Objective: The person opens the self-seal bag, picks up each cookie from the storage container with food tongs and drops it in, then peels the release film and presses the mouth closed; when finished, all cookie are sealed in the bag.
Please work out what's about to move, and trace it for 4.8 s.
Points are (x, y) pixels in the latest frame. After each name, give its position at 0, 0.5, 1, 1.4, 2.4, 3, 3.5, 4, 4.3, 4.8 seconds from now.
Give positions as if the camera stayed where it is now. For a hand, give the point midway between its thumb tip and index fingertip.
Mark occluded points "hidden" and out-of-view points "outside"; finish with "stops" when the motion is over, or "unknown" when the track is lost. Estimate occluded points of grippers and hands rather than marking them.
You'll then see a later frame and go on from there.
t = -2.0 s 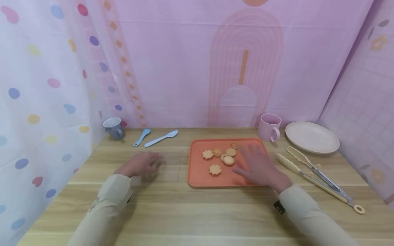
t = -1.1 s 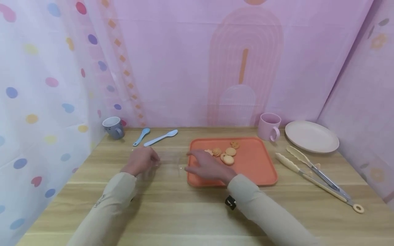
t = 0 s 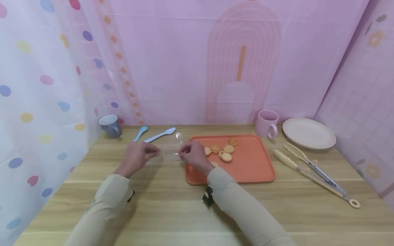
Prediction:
cream-tipped metal food tongs: (314, 172) (314, 172) (314, 172) (314, 172) (311, 170) (299, 147) (261, 158) (252, 164) (251, 164) (249, 164)
left hand: (151, 152) (146, 147) (146, 151) (147, 153) (146, 152) (145, 151) (145, 151) (143, 151) (144, 151) (147, 153)
right hand: (171, 154) (174, 155) (193, 150) (240, 158) (298, 170) (288, 147) (250, 158) (237, 162) (234, 162) (231, 163)

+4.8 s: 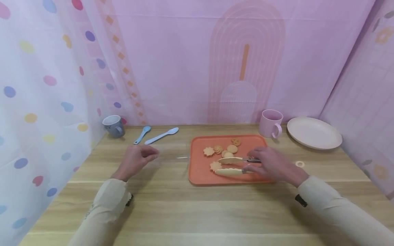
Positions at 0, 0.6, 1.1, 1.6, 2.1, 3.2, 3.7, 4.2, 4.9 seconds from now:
cream-tipped metal food tongs: (254, 165) (233, 155) (214, 153) (197, 151) (192, 151) (237, 146) (228, 143) (227, 143) (210, 149)
flower-shaped cookie: (215, 166) (197, 156) (181, 156) (167, 155) hidden (162, 161) stops
flower-shaped cookie: (208, 152) (208, 152) (208, 152) (208, 152) (208, 152) (208, 152) (208, 152) (202, 150) (182, 155)
right hand: (235, 163) (219, 157) (201, 155) (182, 153) (182, 154) (223, 146) (215, 146) (216, 146) (198, 151)

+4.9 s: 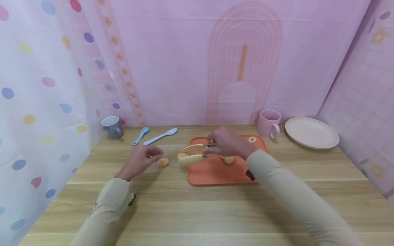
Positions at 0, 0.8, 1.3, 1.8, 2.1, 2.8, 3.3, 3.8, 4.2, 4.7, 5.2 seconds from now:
cream-tipped metal food tongs: (211, 150) (194, 153) (200, 154) (205, 155) (195, 154) (205, 153) (240, 145) (241, 146) (239, 145) (233, 147) (213, 153)
flower-shaped cookie: (183, 156) (166, 158) (173, 159) (179, 159) (170, 160) (174, 165) stops
golden-brown swirl cookie: (213, 149) (213, 149) (213, 149) (213, 149) (213, 149) (213, 149) (213, 149) (213, 149) (211, 150) (200, 151) (181, 158)
right hand: (199, 152) (183, 155) (187, 156) (194, 157) (184, 158) (195, 156) (225, 147) (228, 147) (228, 147) (221, 149) (201, 155)

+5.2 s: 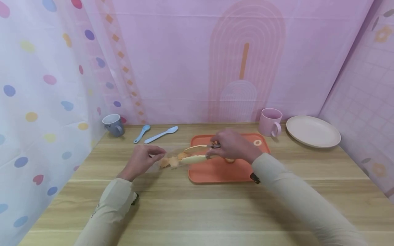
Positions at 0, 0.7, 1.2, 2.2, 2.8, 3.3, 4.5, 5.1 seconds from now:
cream-tipped metal food tongs: (214, 151) (196, 153) (195, 152) (245, 140) (258, 144) (261, 156) (236, 152) (218, 155)
golden-brown swirl cookie: (182, 156) (167, 157) (166, 158) (166, 160) stops
pale round cookie: (230, 159) (230, 159) (230, 159) (230, 159) (230, 159) (230, 159) (203, 154) (184, 158)
right hand: (202, 154) (184, 157) (183, 156) (232, 144) (246, 147) (247, 157) (222, 153) (206, 158)

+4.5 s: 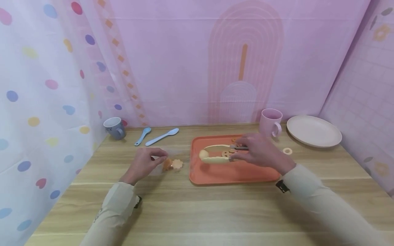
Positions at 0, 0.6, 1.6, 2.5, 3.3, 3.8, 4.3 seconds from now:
cream-tipped metal food tongs: (237, 153) (219, 157) (204, 156) (204, 157) (260, 154) (261, 156) (247, 157)
pale round cookie: (204, 155) (185, 160) (173, 160) (174, 163) stops
round smiley-face cookie: (226, 154) (226, 154) (226, 154) (226, 154) (226, 154) (226, 154) (212, 156)
right hand: (223, 154) (207, 159) (192, 159) (193, 159) (247, 154) (249, 156) (235, 157)

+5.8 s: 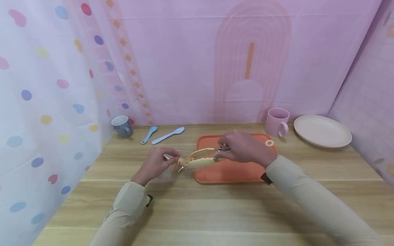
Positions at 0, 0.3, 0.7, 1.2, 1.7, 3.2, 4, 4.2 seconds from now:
cream-tipped metal food tongs: (222, 154) (220, 156) (219, 151) (213, 154) (212, 154) (266, 147) (263, 150) (261, 149)
round smiley-face cookie: (188, 160) (184, 162) (186, 159) (176, 164) (175, 171) stops
plain round golden cookie: (237, 147) (237, 147) (237, 147) (237, 147) (237, 147) (237, 147) (232, 150) (229, 148)
right hand: (211, 156) (208, 158) (206, 154) (198, 156) (200, 156) (255, 147) (251, 150) (249, 150)

